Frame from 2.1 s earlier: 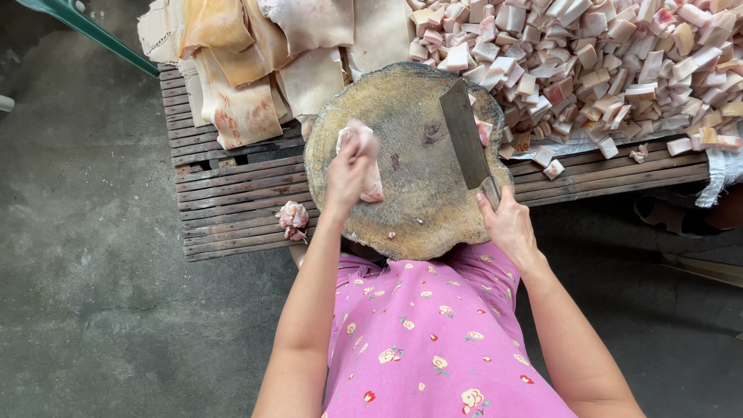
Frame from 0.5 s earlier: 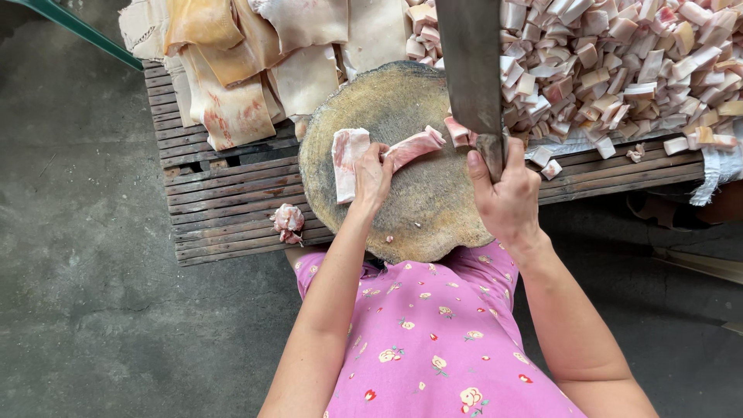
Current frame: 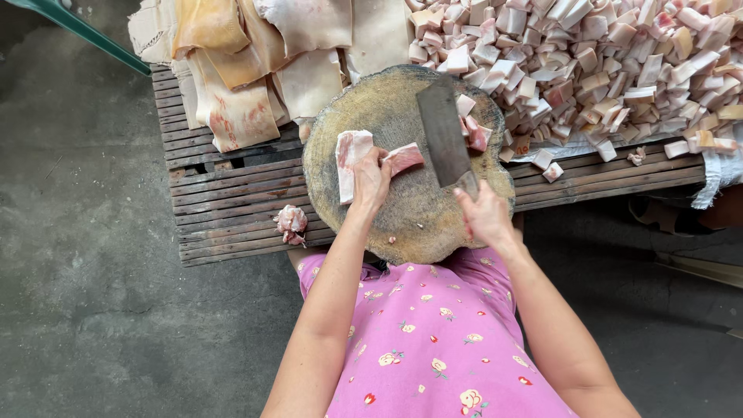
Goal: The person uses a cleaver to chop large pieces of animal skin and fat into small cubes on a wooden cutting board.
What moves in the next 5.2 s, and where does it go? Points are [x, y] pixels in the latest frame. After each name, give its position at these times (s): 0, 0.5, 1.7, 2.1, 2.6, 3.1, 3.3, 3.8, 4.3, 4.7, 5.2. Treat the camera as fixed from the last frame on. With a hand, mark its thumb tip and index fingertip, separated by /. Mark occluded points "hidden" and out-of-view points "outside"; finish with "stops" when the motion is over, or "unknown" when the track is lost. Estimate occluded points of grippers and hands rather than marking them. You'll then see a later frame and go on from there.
metal cleaver: [445, 137] [426, 135] [417, 142] [458, 149] [457, 145] [462, 80] [420, 137] [416, 111] [444, 76] [422, 126] [399, 136]
pink strip of pork fat: [361, 149] [361, 149] [361, 149] [358, 152] [418, 158] [403, 164] [400, 169] [406, 159] [400, 161] stops
left hand: [389, 158]/[388, 153] [406, 157]/[403, 154] [369, 171]/[349, 162] [366, 173]/[356, 159] [396, 158]/[394, 152] [378, 167]/[372, 165] [376, 167]/[370, 165] [386, 161]/[380, 157] [391, 162]/[386, 157] stops
right hand: [458, 187]/[468, 190] [444, 188]/[461, 182] [440, 208]/[454, 207] [468, 208]/[483, 212] [465, 207]/[483, 206] [454, 183]/[471, 182] [438, 192]/[454, 190] [439, 183]/[455, 178] [446, 178]/[460, 176] [443, 191]/[455, 190] [429, 196]/[443, 194]

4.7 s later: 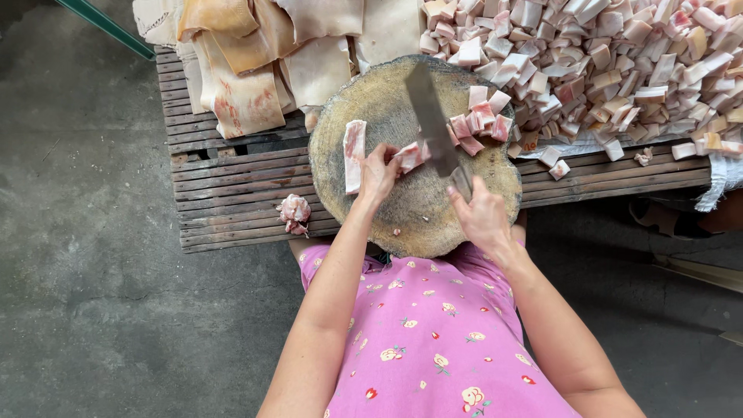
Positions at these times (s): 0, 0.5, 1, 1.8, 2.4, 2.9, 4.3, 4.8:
metal cleaver: [432, 122] [407, 132] [418, 150] [453, 146] [449, 141] [418, 130] [411, 140] [396, 151]
pink strip of pork fat: [353, 156] [353, 156] [355, 159] [380, 146] [406, 164] [394, 164] [393, 171] [397, 172]
left hand: [399, 156]/[397, 153] [400, 156]/[395, 148] [357, 168]/[342, 155] [384, 156]/[372, 158] [383, 173]/[373, 166] [373, 166]/[368, 161] [388, 164]/[386, 161] [390, 170]/[385, 163]
right hand: [450, 188]/[462, 187] [435, 193]/[449, 191] [445, 217]/[458, 211] [462, 202]/[480, 203] [460, 197]/[473, 198] [437, 185]/[454, 180] [436, 200]/[453, 196] [423, 204]/[436, 197]

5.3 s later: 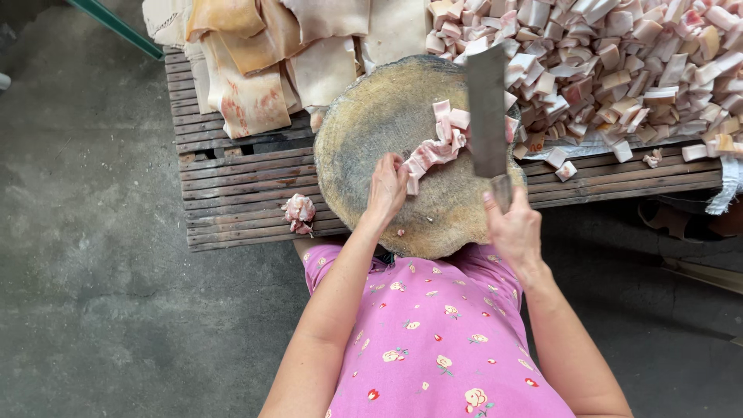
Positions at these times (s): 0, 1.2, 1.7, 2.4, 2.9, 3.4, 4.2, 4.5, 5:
metal cleaver: [488, 116] outside [521, 76] [503, 103] [500, 101] [499, 99] [503, 100] [502, 101] [473, 137]
handful of chopped fat cubes: [447, 139] outside hidden hidden hidden hidden hidden hidden hidden
wide sheet of pork skin: [396, 28] [396, 28] [396, 28] [396, 28] [396, 28] [386, 9] [372, 26] [362, 154] [348, 159]
narrow sheet of pork skin: hidden hidden hidden hidden hidden hidden [377, 30] [368, 139] [369, 136]
left hand: [405, 168]/[397, 158] outside [449, 81]/[457, 54] [426, 54]/[383, 20] [417, 44]/[386, 9] [399, 33]/[375, 6] [346, 34]/[344, 6] [339, 135]/[330, 111] [361, 154]/[349, 137]
right hand: [485, 196]/[496, 199] [568, 59]/[581, 63] [513, 146]/[520, 154] [496, 167]/[511, 169] [496, 165]/[508, 166] [495, 163]/[506, 165] [497, 169]/[514, 163] [499, 172]/[513, 174] [479, 202]/[497, 197]

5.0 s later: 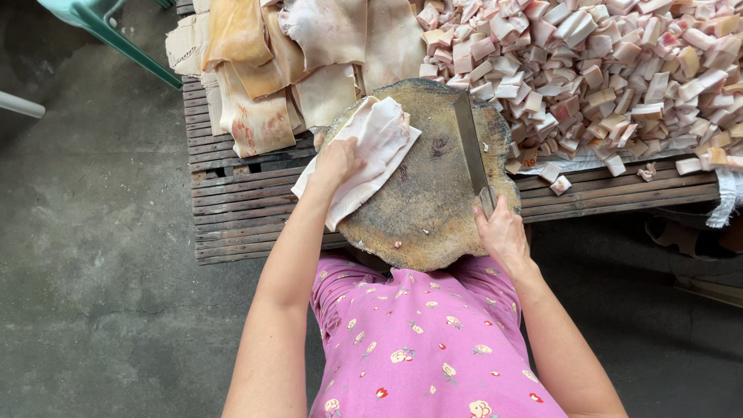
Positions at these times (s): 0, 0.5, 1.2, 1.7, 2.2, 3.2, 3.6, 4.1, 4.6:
metal cleaver: [471, 145] [485, 143] [484, 145] [491, 140] [497, 137] [530, 77] [454, 135] [494, 88] [457, 135]
wide sheet of pork skin: [352, 168] [352, 168] [369, 152] [348, 129] [325, 116] stops
narrow sheet of pork skin: [374, 145] [424, 163] [451, 172] [451, 172] [450, 172] [410, 168] [399, 170] [412, 169] [408, 168]
left hand: [366, 162]/[354, 147] [420, 140]/[421, 128] [362, 142]/[345, 127] [370, 138]/[356, 129] [439, 208]/[429, 192] [364, 176]/[357, 165] [356, 174]/[351, 165] [372, 172]/[367, 165] [376, 170]/[369, 163]
right hand: [478, 207]/[496, 203] [489, 205]/[503, 203] [486, 207]/[506, 203] [490, 202]/[509, 197] [490, 200]/[507, 200] [481, 178]/[499, 172] [468, 195]/[483, 192] [464, 187]/[484, 185] [467, 191]/[481, 194]

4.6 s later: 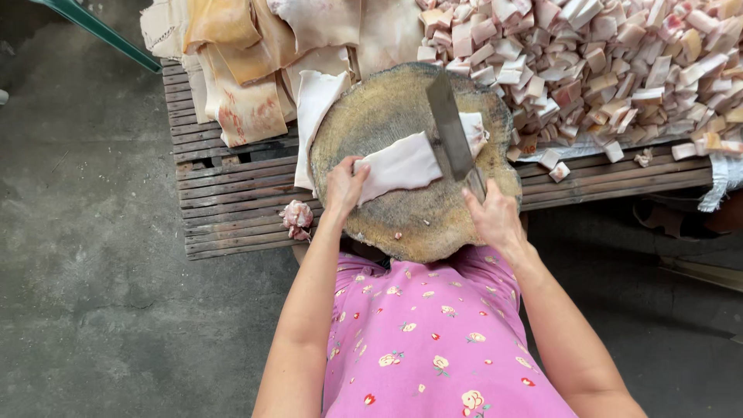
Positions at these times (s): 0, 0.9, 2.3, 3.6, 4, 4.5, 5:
metal cleaver: [450, 130] [448, 92] [424, 113] [468, 145] [440, 151] [486, 127] [449, 124]
narrow sheet of pork skin: [401, 165] [412, 165] [414, 165] [423, 160] [387, 174] stops
short white strip of pork skin: hidden hidden hidden [374, 171] [349, 150] [445, 142] [441, 145]
left hand: [367, 169]/[360, 161] [380, 167]/[375, 164] [381, 168]/[381, 162] [378, 174]/[369, 159] [354, 160]/[349, 143] [431, 142]/[429, 138] [426, 143]/[425, 140]
right hand: [463, 188]/[477, 190] [460, 185]/[473, 181] [443, 197]/[456, 196] [466, 201]/[485, 199] [455, 216]/[467, 215] [491, 195]/[505, 188] [460, 188]/[475, 190]

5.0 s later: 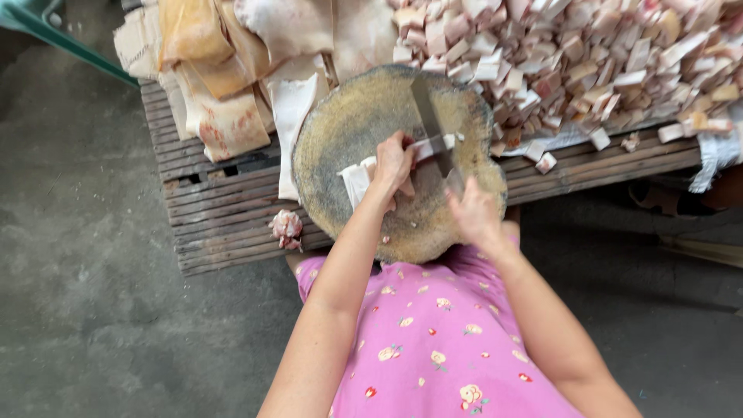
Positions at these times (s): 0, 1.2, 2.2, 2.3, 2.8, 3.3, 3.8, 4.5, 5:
metal cleaver: [432, 128] [453, 142] [434, 120] [436, 84] [406, 130] [488, 103] [465, 139] [419, 132] [462, 113]
short pinkish strip of pork skin: hidden [420, 151] [414, 163] [418, 162] [418, 159] [426, 146] [430, 159] [428, 168] [415, 145]
left hand: [412, 146]/[411, 143] [405, 167]/[416, 161] [403, 163]/[395, 158] [401, 162]/[395, 156] [412, 168]/[406, 155] [420, 150]/[417, 134] [430, 152]/[425, 149] [422, 161]/[424, 153] [391, 125]/[386, 109]
right hand: [447, 192]/[463, 192] [463, 207]/[479, 204] [452, 188]/[467, 188] [454, 182]/[469, 180] [428, 192]/[444, 189] [480, 187]/[485, 194] [469, 209]/[480, 210] [450, 189]/[466, 181] [470, 194]/[480, 186]

